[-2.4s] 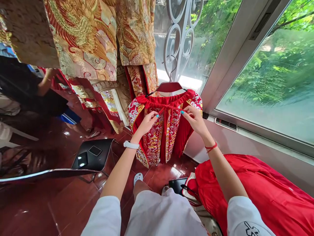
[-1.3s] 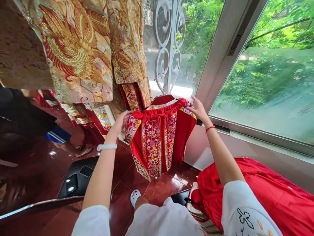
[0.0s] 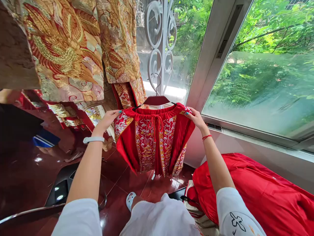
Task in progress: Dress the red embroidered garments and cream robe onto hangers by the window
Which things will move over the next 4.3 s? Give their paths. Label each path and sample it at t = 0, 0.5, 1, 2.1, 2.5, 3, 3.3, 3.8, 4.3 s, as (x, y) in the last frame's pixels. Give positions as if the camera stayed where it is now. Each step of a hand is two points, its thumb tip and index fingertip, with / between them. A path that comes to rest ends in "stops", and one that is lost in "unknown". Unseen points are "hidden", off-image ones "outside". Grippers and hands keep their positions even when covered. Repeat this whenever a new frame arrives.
left hand: (124, 111)/(124, 114) (122, 119)/(122, 113) (141, 130)/(139, 129) (151, 126)/(150, 121) (136, 115)/(136, 107) (134, 105)/(133, 111) (133, 110)/(132, 111) (122, 126)/(122, 115) (175, 140)/(176, 138)
right hand: (185, 113)/(183, 109) (188, 112)/(185, 115) (173, 125)/(174, 120) (158, 122)/(159, 123) (172, 116)/(170, 116) (181, 103)/(181, 105) (186, 108)/(184, 107) (189, 121)/(185, 112) (197, 137)/(188, 131)

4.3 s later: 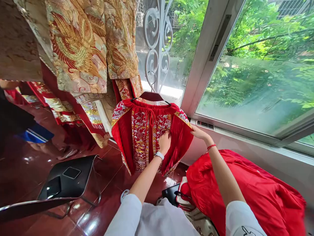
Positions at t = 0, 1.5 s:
left hand: (170, 136)/(170, 134) (142, 139)/(135, 131)
right hand: (190, 132)/(182, 127) (195, 129)/(191, 131)

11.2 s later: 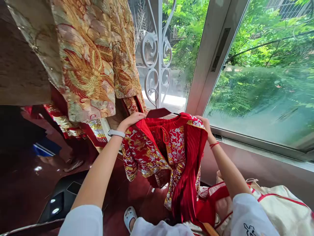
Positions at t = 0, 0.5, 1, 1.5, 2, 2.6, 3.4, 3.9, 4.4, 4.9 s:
red embroidered jacket: (157, 151) (145, 151) (142, 149) (168, 151) (149, 146) (154, 142) (148, 148) (149, 147) (154, 147) (153, 147)
right hand: (192, 122)/(191, 123) (195, 99)/(192, 99) (190, 138)/(187, 134) (182, 145)/(176, 129) (192, 142)/(188, 127) (174, 142)/(171, 127) (171, 145)/(185, 132) (177, 139)/(185, 128) (182, 141)/(181, 134) (164, 137)/(168, 135)

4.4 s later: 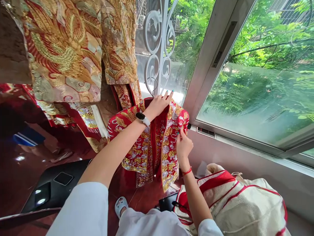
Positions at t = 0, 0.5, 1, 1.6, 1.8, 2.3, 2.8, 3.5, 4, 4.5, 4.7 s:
left hand: (163, 101)/(173, 93) (163, 102)/(169, 97) (163, 102)/(171, 94) (162, 102)/(170, 102) (162, 103)/(170, 103) (158, 102)/(167, 101) (160, 101)/(168, 101) (161, 104)/(171, 104) (120, 118)/(120, 110) (108, 110)/(110, 117) (107, 122)/(111, 123)
right hand: (179, 134)/(178, 128) (160, 130)/(165, 129) (164, 135)/(162, 137) (184, 126)/(183, 122) (191, 122)/(190, 121) (165, 141)/(166, 144) (169, 141)/(168, 144) (179, 127)/(183, 121) (178, 120)/(179, 111) (178, 108)/(177, 108) (174, 109)/(173, 105)

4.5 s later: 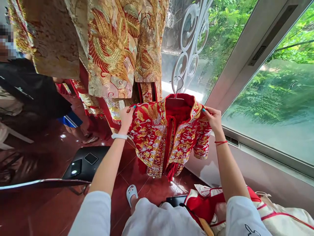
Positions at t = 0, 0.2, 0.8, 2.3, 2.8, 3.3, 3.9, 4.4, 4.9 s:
left hand: (133, 106)/(134, 113) (131, 117)/(134, 118) (164, 132)/(158, 130) (158, 167)/(155, 167) (155, 169)/(152, 166) (162, 185)/(161, 183) (163, 187)/(161, 187) (169, 191)/(168, 185) (169, 191)/(168, 185)
right hand: (202, 110)/(200, 110) (197, 111)/(196, 106) (179, 128)/(183, 130) (180, 158)/(179, 160) (178, 162)/(179, 163) (169, 194)/(171, 186) stops

